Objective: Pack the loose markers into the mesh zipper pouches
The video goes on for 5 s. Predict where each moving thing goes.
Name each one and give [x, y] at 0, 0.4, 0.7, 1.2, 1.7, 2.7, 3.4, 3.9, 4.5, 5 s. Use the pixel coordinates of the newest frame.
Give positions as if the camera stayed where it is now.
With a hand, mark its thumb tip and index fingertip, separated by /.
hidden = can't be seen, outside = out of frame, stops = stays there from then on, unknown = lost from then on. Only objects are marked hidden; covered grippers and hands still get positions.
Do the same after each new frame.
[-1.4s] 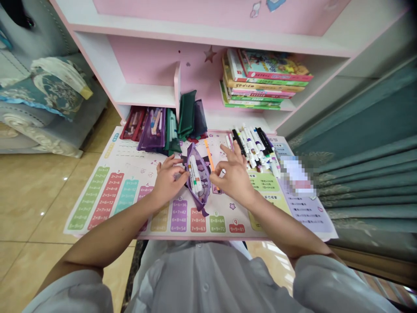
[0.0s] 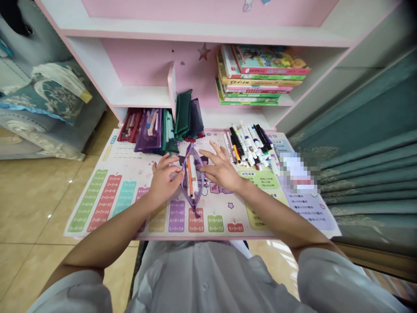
purple mesh zipper pouch: [192, 178] [187, 187] [196, 176] [199, 175] [203, 173] [188, 171] stops
left hand: [181, 172]/[182, 177] [188, 173]/[191, 178] [192, 172]/[193, 178] [187, 169]/[190, 174] [189, 170]/[189, 172] [217, 166]/[217, 170] [212, 167]/[211, 174] [209, 167]/[209, 174] [206, 168]/[206, 175] [203, 168]/[202, 175]
right hand: [206, 170]/[202, 173] [200, 177]/[201, 182] [199, 173]/[201, 181] [207, 176]/[209, 163] [220, 174]/[221, 171] [218, 171]/[220, 173] stops

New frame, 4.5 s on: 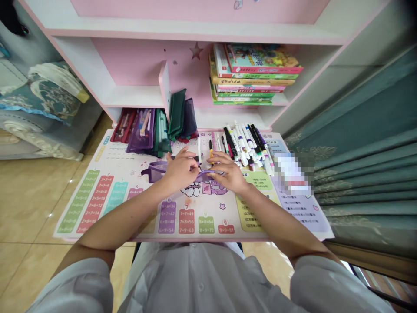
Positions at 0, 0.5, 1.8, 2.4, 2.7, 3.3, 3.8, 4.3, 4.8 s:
purple mesh zipper pouch: [178, 173] [179, 174] [184, 176] [183, 175] [184, 176] [185, 176] [186, 175] stops
left hand: [196, 169]/[196, 176] [193, 169]/[192, 176] [182, 170]/[181, 177] [181, 171]/[180, 178] [178, 171]/[177, 178] [175, 169]/[175, 176] [173, 169]/[172, 176] [171, 168]/[170, 175] [167, 165]/[166, 172]
right hand: [207, 174]/[209, 174] [207, 174]/[209, 174] [207, 174]/[209, 174] [208, 174]/[209, 174] [208, 175]/[209, 174] [210, 175]/[211, 174] [212, 174]/[213, 174] [214, 172]/[216, 174] [215, 171]/[217, 172]

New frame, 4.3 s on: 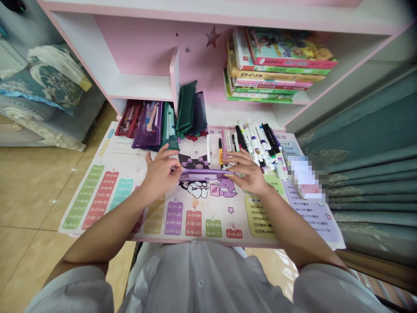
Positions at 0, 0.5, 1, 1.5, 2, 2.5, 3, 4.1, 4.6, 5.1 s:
purple mesh zipper pouch: [197, 175] [196, 174] [196, 173] [196, 172] [195, 171] [195, 172] [195, 172] [169, 165] [117, 136] [123, 124]
left hand: [181, 168]/[179, 175] [176, 165]/[174, 172] [171, 163]/[170, 169] [167, 163]/[166, 168] [163, 162]/[162, 167] [160, 161]/[158, 168] [160, 160]/[158, 165] [148, 168]/[153, 172] [110, 139]/[110, 145] unknown
right hand: [225, 175]/[228, 176] [227, 173]/[229, 175] [226, 173]/[229, 175] [226, 173]/[229, 174] [227, 173]/[229, 174] [227, 173]/[229, 175] [226, 173]/[227, 175] [226, 170]/[225, 167] stops

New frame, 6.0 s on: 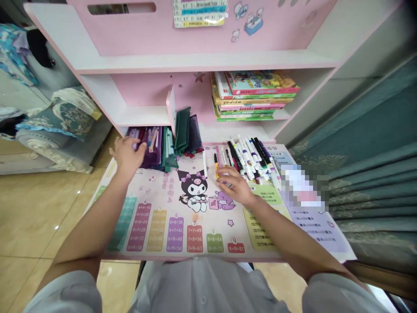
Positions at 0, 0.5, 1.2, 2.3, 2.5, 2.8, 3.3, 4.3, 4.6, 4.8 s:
green mesh zipper pouch: [182, 129] [182, 129] [186, 130] [183, 128] [195, 143] [203, 175] [196, 187] [191, 188] stops
left hand: [144, 143]/[141, 142] [187, 137]/[177, 139] [185, 137]/[172, 135] [174, 137]/[172, 141] [174, 157]/[171, 162] [176, 181]/[172, 185] [174, 184]/[169, 189] [220, 181]/[217, 182] [213, 181]/[212, 186] [212, 181]/[211, 187]
right hand: [217, 183]/[217, 183] [218, 186]/[217, 187] [217, 186]/[217, 187] [218, 185]/[216, 185] [220, 183]/[221, 171] [224, 181]/[236, 161] [218, 183]/[220, 179] [219, 185]/[221, 187] stops

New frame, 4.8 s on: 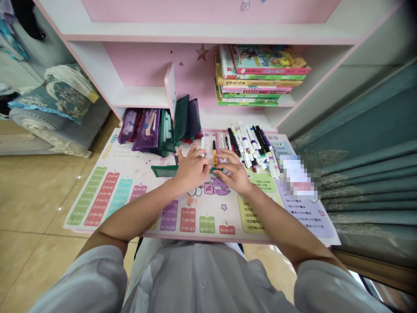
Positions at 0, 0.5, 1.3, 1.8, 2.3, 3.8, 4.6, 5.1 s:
left hand: [208, 166]/[206, 172] [205, 167]/[204, 173] [203, 167]/[202, 173] [201, 166]/[201, 173] [198, 165]/[198, 172] [188, 163]/[187, 170] [184, 164]/[179, 168] [181, 161]/[174, 167]

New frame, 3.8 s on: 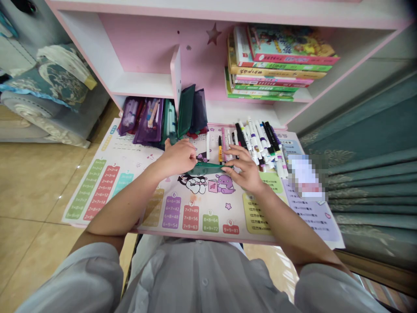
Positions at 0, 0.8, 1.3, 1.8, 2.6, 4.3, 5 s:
left hand: [193, 159]/[192, 166] [189, 160]/[183, 165] [186, 157]/[178, 163] [181, 157]/[177, 162] [176, 154]/[172, 160] [162, 151]/[158, 153] [159, 152]/[154, 155]

